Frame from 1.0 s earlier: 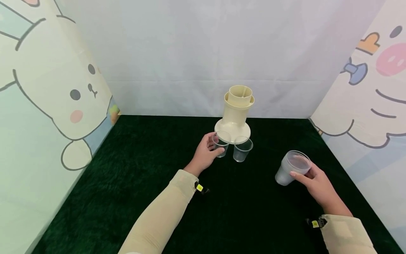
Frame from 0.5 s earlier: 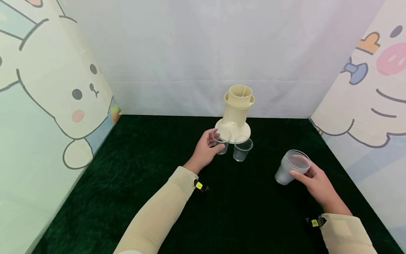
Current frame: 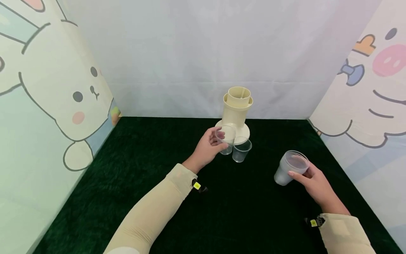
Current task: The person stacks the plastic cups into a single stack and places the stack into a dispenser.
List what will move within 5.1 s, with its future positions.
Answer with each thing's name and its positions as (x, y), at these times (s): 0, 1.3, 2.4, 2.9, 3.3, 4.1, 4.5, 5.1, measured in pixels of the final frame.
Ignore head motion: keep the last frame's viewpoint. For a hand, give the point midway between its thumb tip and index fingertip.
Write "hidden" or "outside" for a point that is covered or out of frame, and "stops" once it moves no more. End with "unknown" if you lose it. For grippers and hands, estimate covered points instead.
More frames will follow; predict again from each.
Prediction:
clear plastic cup: (225, 140) (254, 140) (283, 137) (288, 139) (300, 140) (305, 147) (302, 152) (298, 159)
left hand: (225, 136) (254, 136) (287, 132) (292, 132) (303, 134) (308, 142) (306, 148) (302, 155)

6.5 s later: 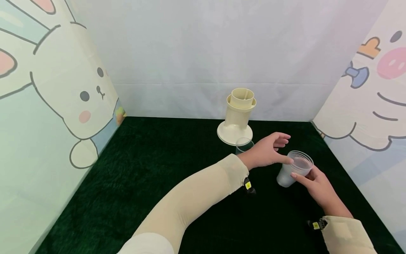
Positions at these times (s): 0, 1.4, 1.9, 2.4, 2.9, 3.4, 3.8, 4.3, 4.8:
clear plastic cup: (244, 147) (244, 147) (244, 147) (244, 147) (244, 150) (244, 150) (244, 149) (247, 151) (253, 152)
left hand: (294, 149) (250, 137) (243, 141) (245, 145) (246, 145) (247, 145) (247, 144) (251, 146) (257, 146)

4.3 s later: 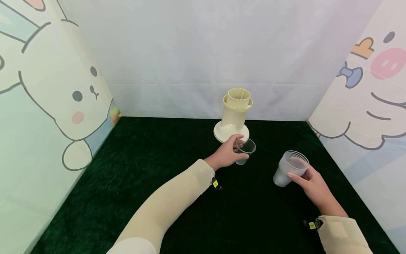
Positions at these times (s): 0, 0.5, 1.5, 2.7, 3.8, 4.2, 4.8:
clear plastic cup: (244, 152) (250, 153) (272, 141) (309, 145) (297, 156) (294, 163) (293, 166)
left hand: (248, 146) (253, 146) (277, 132) (316, 136) (303, 150) (300, 158) (297, 159)

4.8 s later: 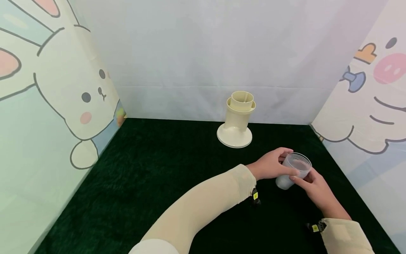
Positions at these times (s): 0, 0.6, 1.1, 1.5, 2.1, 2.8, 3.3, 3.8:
stack of clear plastic cups: (294, 171) (294, 171) (293, 170) (291, 169) (279, 154) (259, 121) (251, 100) (248, 80)
left hand: (299, 162) (293, 160) (289, 164) (290, 164) (277, 147) (257, 110) (246, 85) (244, 65)
right hand: (298, 170) (298, 170) (303, 167) (300, 165) (288, 148) (265, 109) (255, 85) (252, 64)

